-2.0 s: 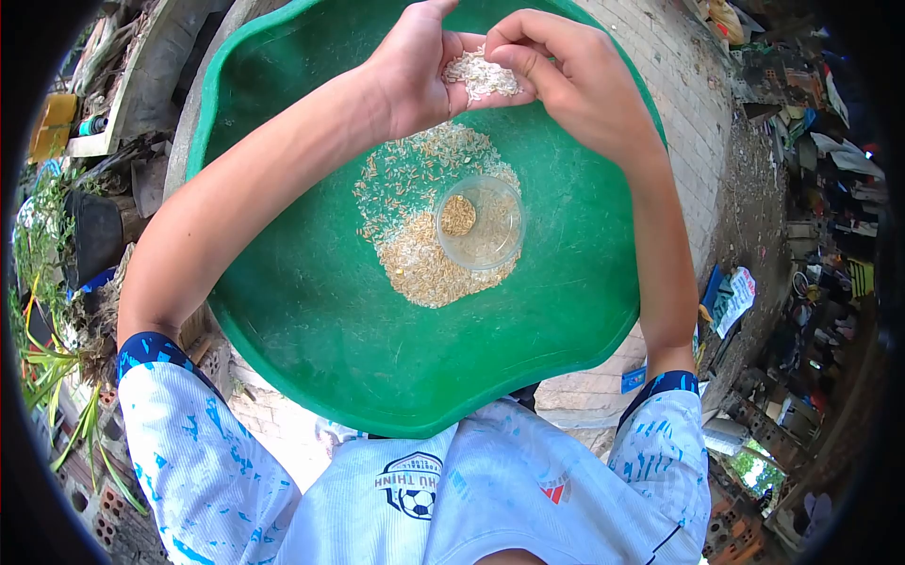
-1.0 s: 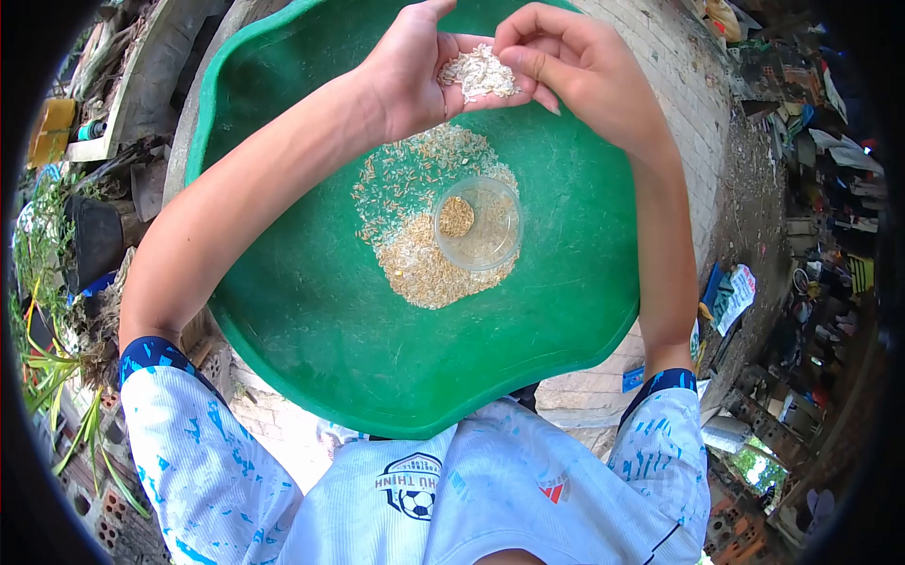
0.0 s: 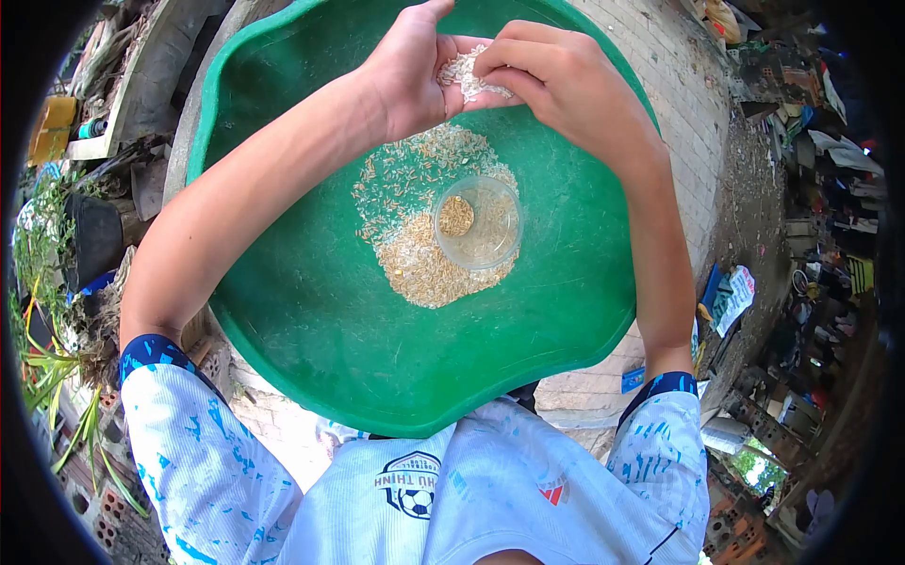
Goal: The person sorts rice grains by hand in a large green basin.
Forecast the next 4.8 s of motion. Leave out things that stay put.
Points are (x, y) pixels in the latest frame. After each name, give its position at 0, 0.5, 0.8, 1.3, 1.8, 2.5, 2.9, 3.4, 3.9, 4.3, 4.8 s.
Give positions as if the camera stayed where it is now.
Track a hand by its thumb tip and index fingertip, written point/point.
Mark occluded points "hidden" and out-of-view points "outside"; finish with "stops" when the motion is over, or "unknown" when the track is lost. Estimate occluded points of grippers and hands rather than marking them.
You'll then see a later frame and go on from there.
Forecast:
left hand: (453, 5)/(504, 56) outside/(509, 53) outside/(515, 48) outside/(516, 47) outside/(510, 49) outside/(501, 44) outside/(510, 49) outside/(512, 48) outside/(516, 46) outside/(509, 46) outside/(523, 56)
right hand: (498, 79)/(489, 64) (516, 50)/(512, 40) (510, 123)/(498, 116) (522, 111)/(514, 102) (537, 55)/(530, 50) (519, 59)/(518, 49) (522, 57)/(520, 47) (517, 63)/(516, 50) (525, 44)/(513, 36) (535, 65)/(518, 55) (538, 50)/(530, 36)

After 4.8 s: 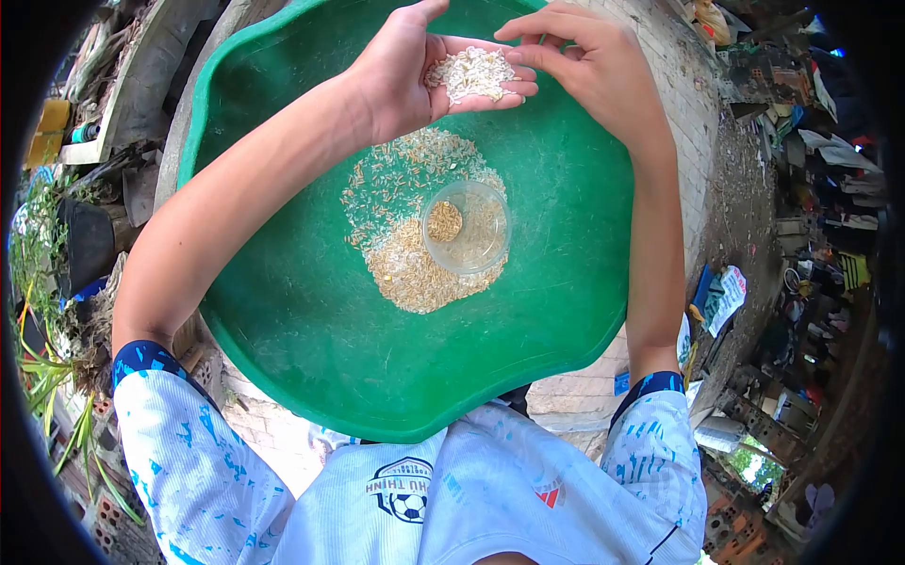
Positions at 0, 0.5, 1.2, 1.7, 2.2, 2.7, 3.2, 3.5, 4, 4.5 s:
handful of white rice grains: (470, 73) (470, 70) (463, 68) (464, 64) (464, 65) (465, 62) stops
left hand: outside/(511, 61) outside/(500, 55) outside/(500, 53) outside/(502, 48) outside/(499, 50) outside/(499, 47) outside/(489, 40) outside/(491, 40) stops
right hand: (525, 54)/(517, 40) (513, 54)/(512, 42) (514, 81)/(505, 73) (528, 68)/(525, 60) (530, 66)/(526, 53) (528, 70)/(521, 59) (504, 73)/(500, 65) (514, 55)/(511, 47) (511, 48)/(506, 43) (510, 79)/(512, 64)

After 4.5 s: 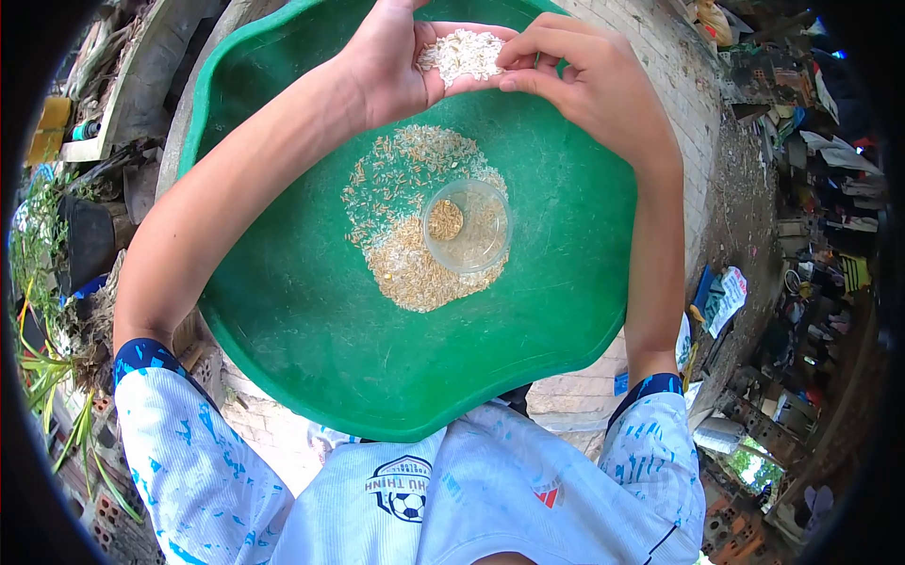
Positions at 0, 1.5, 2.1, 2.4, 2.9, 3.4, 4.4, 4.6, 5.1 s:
handful of white rice grains: (462, 56) (456, 72) (448, 73) (454, 80) (457, 79) (460, 73) (463, 72) (465, 71) (456, 75)
left hand: outside/(498, 38) (445, 3)/(489, 49) (444, 2)/(488, 48) (446, 8)/(487, 58) (448, 4)/(488, 57) (447, 2)/(489, 53) outside/(495, 50) outside/(502, 52) (448, 2)/(492, 53)
right hand: (512, 77)/(514, 62) (483, 58)/(484, 46) (473, 82)/(465, 69) (482, 75)/(468, 63) (475, 60)/(465, 46) (480, 60)/(480, 53) (509, 38)/(489, 39) (502, 47)/(496, 44) (468, 59)/(469, 50)

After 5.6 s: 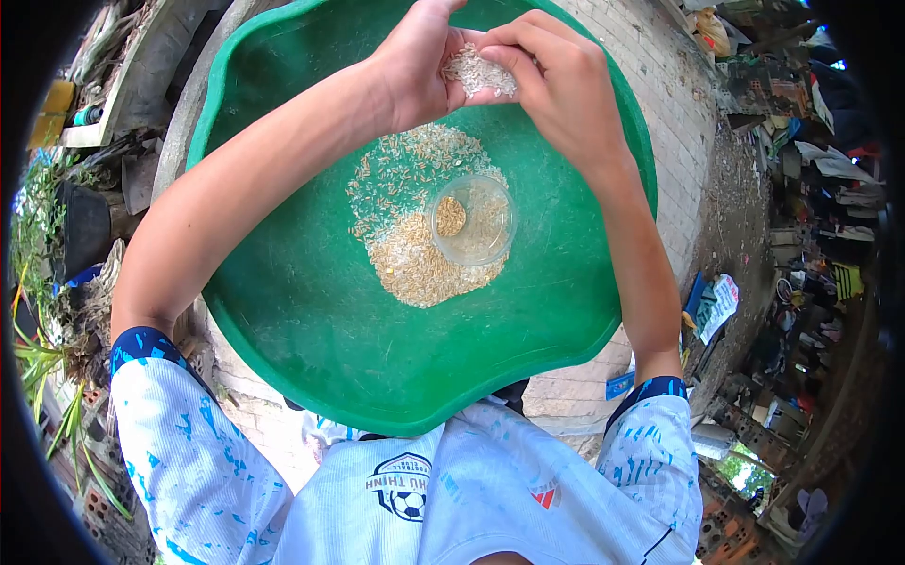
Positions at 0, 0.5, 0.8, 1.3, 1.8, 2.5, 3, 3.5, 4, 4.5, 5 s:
left hand: outside/(504, 46) outside/(514, 50) (465, 6)/(499, 53) (471, 2)/(512, 54) (470, 7)/(510, 63) (475, 8)/(517, 64) (472, 12)/(520, 62) (472, 7)/(516, 63) (465, 2)/(512, 56) (467, 11)/(508, 64) (461, 6)/(497, 52)
right hand: (493, 48)/(496, 41) (488, 148)/(485, 131) (489, 87)/(485, 74) (511, 54)/(513, 48) (486, 66)/(487, 56) (512, 55)/(510, 55) (530, 56)/(526, 46) (512, 54)/(507, 47) (531, 84)/(516, 79) (481, 64)/(481, 54) (473, 68)/(467, 59)

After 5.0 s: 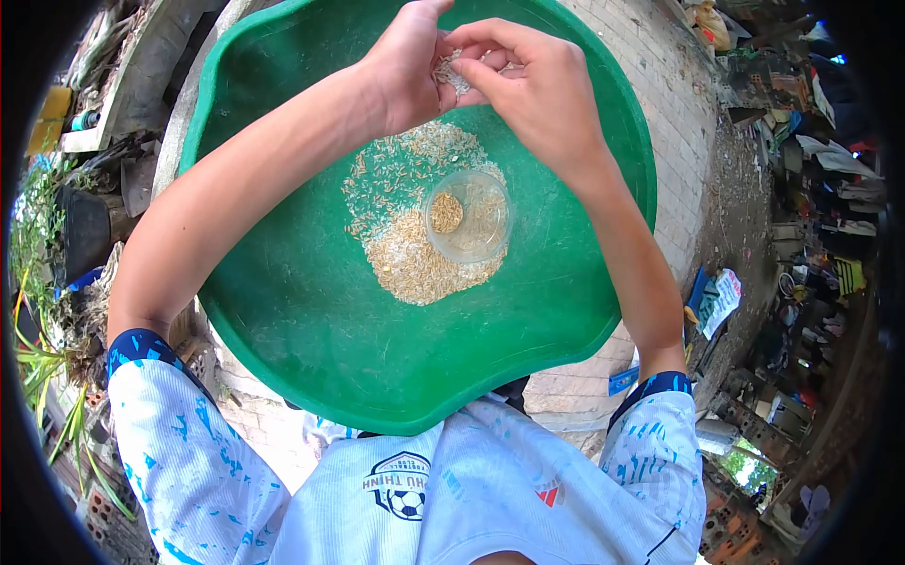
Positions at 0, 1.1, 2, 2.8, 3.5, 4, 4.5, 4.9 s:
handful of white rice grains: (451, 73) (448, 83) (474, 74) (466, 77) (456, 64) (464, 71) stops
left hand: (451, 0)/(489, 46) (452, 5)/(490, 56) (457, 1)/(501, 48) outside/(495, 47) (451, 1)/(507, 49) outside/(491, 44) outside/(507, 49) outside/(498, 46)
right hand: (463, 62)/(457, 53) (463, 64)/(460, 56) (496, 40)/(493, 43) (472, 42)/(469, 40) (468, 120)/(459, 113) (482, 49)/(478, 52) (498, 53)/(493, 44) (482, 58)/(486, 50)

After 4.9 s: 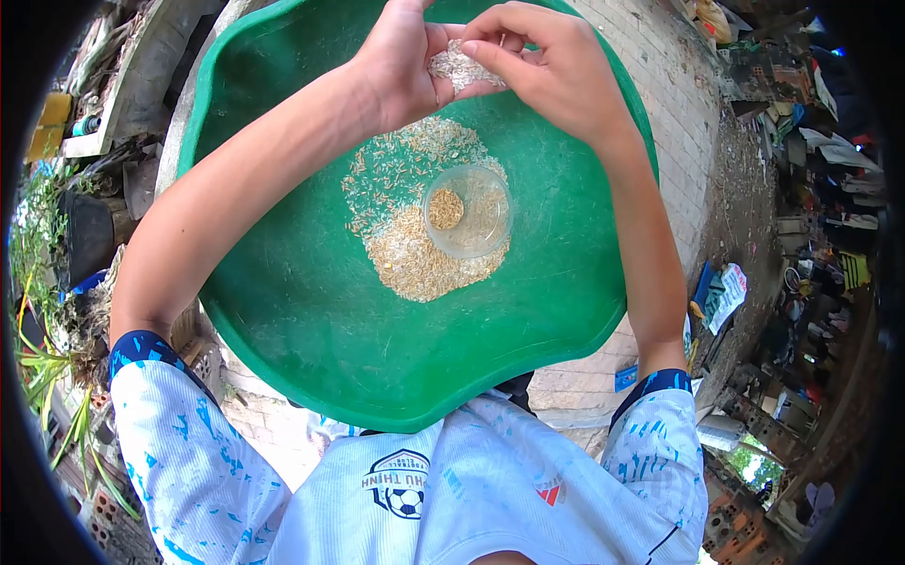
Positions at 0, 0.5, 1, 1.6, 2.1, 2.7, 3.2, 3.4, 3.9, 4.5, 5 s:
right hand: (474, 51)/(479, 43) (509, 107)/(495, 108) (507, 42)/(500, 35) (517, 13)/(511, 19) (537, 5)/(519, 24) (503, 103)/(495, 102) (486, 55)/(487, 41) (483, 55)/(486, 45) (492, 56)/(484, 43) (502, 33)/(497, 28) (505, 40)/(494, 30)

